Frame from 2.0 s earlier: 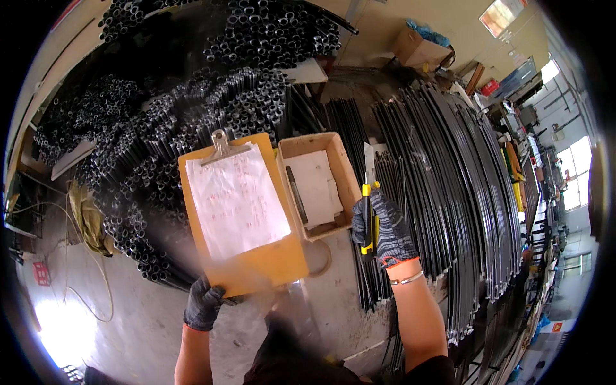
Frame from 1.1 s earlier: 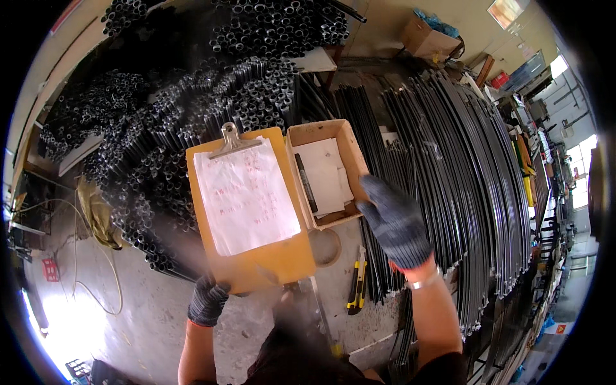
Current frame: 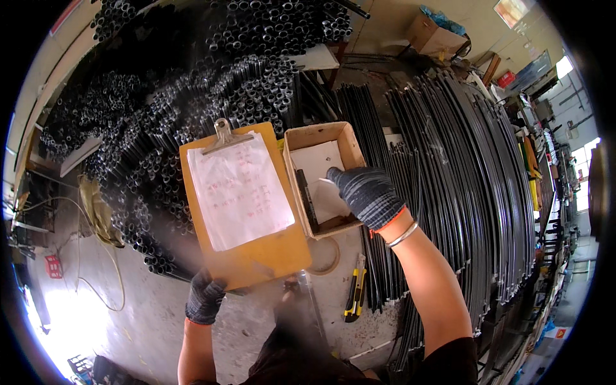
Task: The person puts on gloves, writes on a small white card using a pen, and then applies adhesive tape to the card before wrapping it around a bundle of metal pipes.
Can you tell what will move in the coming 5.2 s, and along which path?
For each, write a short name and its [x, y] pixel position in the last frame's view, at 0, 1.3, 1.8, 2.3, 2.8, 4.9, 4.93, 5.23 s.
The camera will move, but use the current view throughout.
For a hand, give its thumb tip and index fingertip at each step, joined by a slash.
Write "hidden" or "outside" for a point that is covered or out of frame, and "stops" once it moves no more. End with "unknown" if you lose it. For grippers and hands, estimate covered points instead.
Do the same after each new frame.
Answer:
orange clipboard with paper: [244, 205] [235, 221] [242, 223] [227, 238] [254, 219] [329, 192] stops
small white card: [327, 195] [400, 306] [373, 345] hidden hidden [392, 339] stops
black marker pen: [307, 200] [307, 200] [307, 200] [307, 200] hidden [368, 342] [376, 348] [397, 364]
left hand: [223, 282]/[222, 261] [209, 295]/[211, 274] [220, 300]/[211, 274] [213, 315]/[215, 293] [240, 304]/[240, 280] [342, 353]/[354, 342] [341, 357]/[355, 347] [341, 352]/[347, 341]
right hand: [342, 184]/[340, 180] [402, 308]/[418, 293] [382, 335]/[376, 326] [335, 211]/[339, 200] [309, 177]/[318, 169] [413, 338]/[400, 341] [426, 338]/[412, 344] [433, 372]/[407, 360]

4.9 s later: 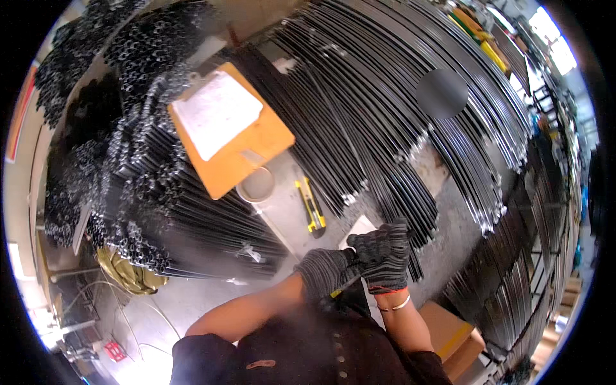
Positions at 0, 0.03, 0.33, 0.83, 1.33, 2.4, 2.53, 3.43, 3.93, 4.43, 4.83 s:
small white card: [360, 229] [360, 229] [360, 229] [360, 229] [341, 246] stops
black marker pen: [354, 256] [367, 261] [401, 272] [378, 253] [386, 252] [368, 247] [364, 249] [365, 249] [371, 245] [366, 266] [365, 269]
left hand: [340, 281]/[349, 265] [341, 286]/[352, 270] [336, 280]/[336, 265] [338, 281]/[346, 263] [332, 263]/[329, 241] [344, 275]/[341, 255] [344, 274]/[341, 254] [342, 275]/[341, 255] [340, 275]/[341, 257] [337, 274]/[334, 260] [336, 275]/[336, 256]
right hand: [400, 232]/[384, 241] [420, 228]/[402, 239] [454, 269]/[413, 263] [365, 257]/[369, 241] [380, 255]/[373, 239] [351, 244]/[352, 237] [350, 245]/[351, 239] [350, 245]/[351, 240] [359, 239]/[359, 226] [352, 266]/[354, 260] [352, 267]/[352, 262]

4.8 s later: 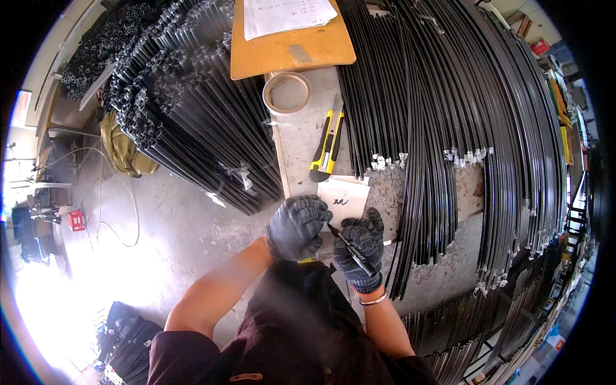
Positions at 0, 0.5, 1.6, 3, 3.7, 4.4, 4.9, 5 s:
black marker pen: [352, 250] [356, 249] [367, 243] [367, 249] [364, 252] [371, 251] [377, 256] [389, 249]
right hand: [338, 241]/[343, 235] [341, 238]/[347, 234] [354, 230]/[364, 217] [361, 239]/[362, 228] [352, 240]/[356, 236] [356, 238]/[362, 232] [360, 242]/[367, 229] [371, 238]/[381, 222]

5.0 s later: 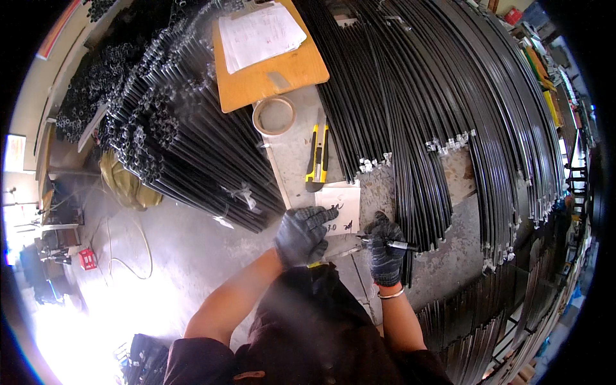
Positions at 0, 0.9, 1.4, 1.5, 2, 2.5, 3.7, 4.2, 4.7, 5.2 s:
black marker pen: [389, 243] [363, 279] [330, 292] [317, 289] [283, 112] [274, 113] stops
strip of clear tape: hidden hidden hidden hidden hidden hidden [266, 134] [253, 129] [215, 107] [204, 111]
left hand: [323, 245]/[323, 230] [333, 261]/[342, 243] [325, 258]/[318, 254] [325, 246]/[319, 240] [285, 156]/[269, 123] [262, 160]/[265, 150] [227, 143]/[235, 133] [207, 131]/[213, 116] [189, 102]/[206, 95] [121, 108]/[155, 92]
right hand: [371, 236]/[378, 219] [347, 272]/[351, 255] [345, 290]/[336, 273] [338, 283]/[329, 266] [314, 163]/[314, 143] [313, 171]/[334, 136] [313, 148]/[307, 132] [288, 155]/[296, 148] [243, 135]/[227, 101] [273, 118]/[269, 113]

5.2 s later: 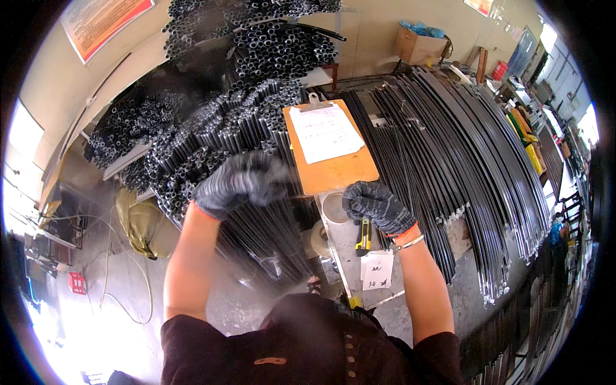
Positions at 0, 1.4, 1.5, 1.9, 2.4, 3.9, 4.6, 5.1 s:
strip of clear tape: [316, 194] [304, 226] [326, 228] [329, 233] [317, 228] [352, 171] [400, 284] [419, 347]
left hand: [268, 177]/[282, 170] [269, 223]/[270, 202] [318, 228]/[321, 210] [316, 236]/[322, 231] [296, 240]/[302, 230] [305, 233]/[314, 214] [292, 273]/[295, 271] [342, 311]/[342, 303]
right hand: [352, 205]/[348, 200] [350, 239]/[346, 230] [341, 244]/[336, 236] [356, 235]/[354, 223] [329, 234]/[332, 235] [370, 169]/[370, 162] [378, 288]/[374, 282] [436, 351]/[441, 342]

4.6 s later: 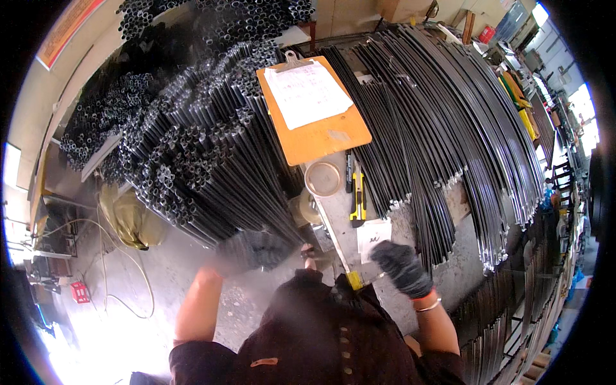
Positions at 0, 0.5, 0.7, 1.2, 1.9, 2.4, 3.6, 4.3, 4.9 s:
small white card: [373, 238] [373, 238] [373, 238] [373, 238] [373, 241] [371, 239] [377, 257] [383, 270] [383, 273]
strip of clear tape: [399, 255] [422, 316] [422, 308] [385, 296] [407, 271] [399, 266] hidden hidden hidden
left hand: [282, 258]/[285, 254] [340, 290]/[339, 280] [378, 324]/[380, 314] [378, 286]/[379, 275] [366, 241]/[362, 223] [360, 230]/[356, 229] [377, 249]/[382, 235] [391, 256]/[397, 246] [385, 250]/[393, 242]
right hand: [377, 263]/[372, 257] [439, 320]/[443, 310] [422, 333]/[442, 308] [390, 310]/[389, 301] [412, 280]/[412, 276] [408, 259]/[409, 253] [393, 258]/[389, 249] [398, 254]/[410, 236] [395, 259]/[395, 249]

